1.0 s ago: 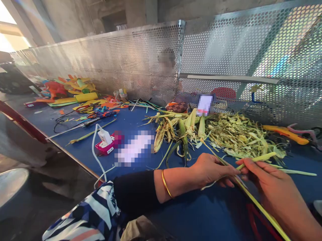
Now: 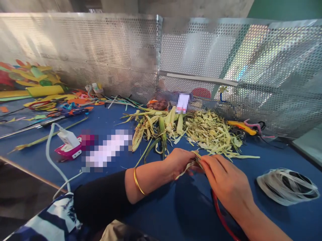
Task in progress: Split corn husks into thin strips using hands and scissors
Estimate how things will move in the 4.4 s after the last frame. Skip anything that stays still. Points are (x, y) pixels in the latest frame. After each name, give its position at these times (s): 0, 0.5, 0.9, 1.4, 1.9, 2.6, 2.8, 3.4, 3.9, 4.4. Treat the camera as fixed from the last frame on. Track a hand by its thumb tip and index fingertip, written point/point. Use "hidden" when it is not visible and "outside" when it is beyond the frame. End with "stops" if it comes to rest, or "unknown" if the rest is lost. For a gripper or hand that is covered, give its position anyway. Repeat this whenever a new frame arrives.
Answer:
knotted thin corn husk strips: (196, 159) (191, 153) (191, 149) (199, 155) (205, 156) (205, 156) (206, 157) (196, 150) (202, 155) (204, 157)
left hand: (199, 156)/(203, 162) (192, 144)/(196, 149) (192, 144)/(195, 144) (206, 149)/(205, 153) (210, 159)/(208, 154) (205, 162)/(206, 164) (210, 162)/(211, 164) (203, 151)/(197, 148) (205, 159)/(205, 154) (202, 158)/(203, 158)
right hand: (203, 162)/(200, 161) (195, 166)/(191, 166) (199, 162)/(196, 161) (208, 155)/(205, 159) (205, 151)/(207, 158) (209, 154)/(205, 158) (209, 155)/(212, 164) (215, 155)/(210, 152) (211, 153)/(210, 155) (209, 161)/(210, 166)

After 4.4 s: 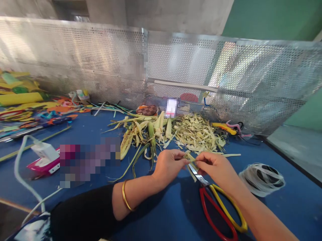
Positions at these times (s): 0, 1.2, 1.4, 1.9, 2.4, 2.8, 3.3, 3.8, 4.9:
knotted thin corn husk strips: (190, 159) (192, 163) (194, 168) (200, 179) (199, 186) (187, 166) (186, 161) (184, 157) (186, 156)
left hand: (189, 161)/(189, 160) (190, 168)/(194, 167) (192, 172)/(199, 173) (205, 189)/(202, 193) (214, 196)/(203, 200) (199, 166)/(192, 171) (193, 160)/(189, 165) (193, 154)/(188, 160) (192, 154)/(189, 157)
right hand: (195, 163)/(196, 167) (193, 161)/(193, 159) (192, 161)/(192, 164) (198, 150)/(199, 158) (192, 153)/(192, 160) (194, 160)/(194, 162) (194, 160)/(188, 158) (186, 167)/(180, 169) (195, 153)/(189, 166)

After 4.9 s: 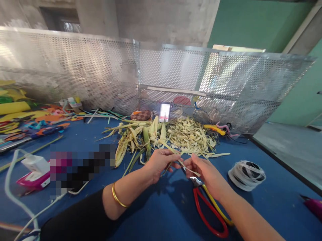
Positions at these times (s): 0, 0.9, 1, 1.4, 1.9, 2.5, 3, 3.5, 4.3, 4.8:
knotted thin corn husk strips: (179, 159) (179, 167) (171, 163) (160, 153) (159, 151) (172, 155) (178, 166) (179, 169) (176, 163) (183, 173)
wide pale corn husk: (153, 129) (153, 129) (153, 129) (152, 128) (151, 136) (153, 133) stops
left hand: (184, 156)/(182, 160) (186, 168)/(183, 173) (178, 161)/(176, 165) (164, 149)/(165, 154) (163, 149)/(164, 153) (175, 151)/(176, 156) (186, 164)/(186, 170) (187, 167)/(185, 172) (183, 168)/(181, 170) (195, 178)/(189, 190)
right hand: (187, 156)/(182, 168) (186, 154)/(185, 162) (183, 150)/(181, 156) (155, 123)/(152, 118) (157, 131)/(161, 132) (186, 145)/(183, 141) (189, 150)/(185, 152) (190, 149)/(185, 153) (181, 167)/(181, 172) (179, 158)/(182, 166)

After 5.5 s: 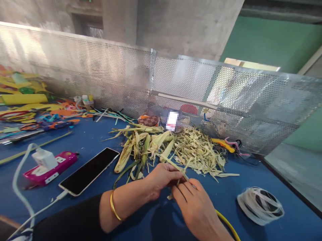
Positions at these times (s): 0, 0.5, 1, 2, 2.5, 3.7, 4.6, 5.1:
knotted thin corn husk strips: (182, 173) (182, 178) (181, 170) (183, 180) (185, 192) (181, 177) (186, 186) (182, 163)
left hand: (187, 176)/(185, 180) (187, 176)/(185, 176) (186, 171)/(182, 172) (191, 179)/(186, 189) (193, 195)/(192, 204) (188, 171)/(187, 175) (195, 186)/(193, 192) (189, 163)/(186, 160)
right hand: (178, 194)/(170, 189) (173, 207)/(167, 201) (186, 183)/(187, 188) (194, 170)/(191, 179) (187, 178)/(184, 181) (207, 167)/(203, 171) (193, 170)/(189, 178) (185, 179)/(175, 171)

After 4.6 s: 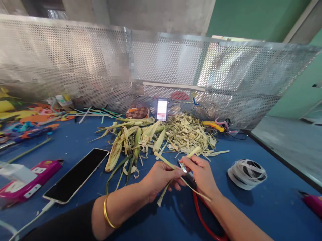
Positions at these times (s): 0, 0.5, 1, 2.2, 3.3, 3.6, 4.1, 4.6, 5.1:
knotted thin corn husk strips: (178, 171) (172, 151) (174, 154) (178, 154) (177, 155) (177, 158) (178, 164) (177, 157) (174, 157)
left hand: (186, 171)/(186, 176) (179, 149)/(177, 147) (180, 153)/(174, 151) (175, 148)/(181, 153) (178, 156)/(178, 155) (180, 157)/(181, 157) (182, 163)/(181, 163) (183, 156)/(180, 157) (181, 153)/(177, 157)
right hand: (184, 156)/(181, 163) (176, 166)/(166, 159) (175, 170)/(171, 177) (193, 153)/(185, 155) (187, 157)/(181, 162) (187, 157)/(181, 159) (186, 159)/(180, 161) (187, 153)/(182, 153) (191, 147)/(186, 154)

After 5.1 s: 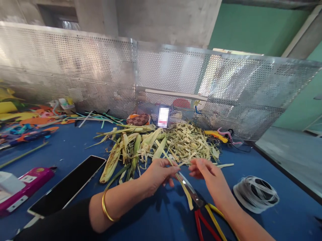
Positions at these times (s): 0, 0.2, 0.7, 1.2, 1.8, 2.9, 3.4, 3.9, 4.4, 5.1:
knotted thin corn husk strips: (176, 170) (173, 168) (172, 169) (172, 168) (181, 181) (176, 172) (173, 173) (177, 176) (175, 175) (175, 172)
left hand: (183, 166)/(179, 170) (179, 160)/(176, 164) (176, 163)/(174, 163) (175, 163)/(173, 163) (187, 189)/(187, 194) (181, 170)/(183, 173) (181, 173)/(182, 168) (183, 173)/(183, 169) (181, 171)/(179, 166) (182, 172)/(175, 168)
right hand: (194, 161)/(188, 167) (177, 180)/(182, 194) (182, 184)/(180, 194) (181, 183)/(180, 193) (186, 174)/(186, 169) (185, 181)/(182, 181) (180, 187)/(170, 183) (185, 177)/(181, 180) (181, 171)/(182, 177) (183, 171)/(179, 175)

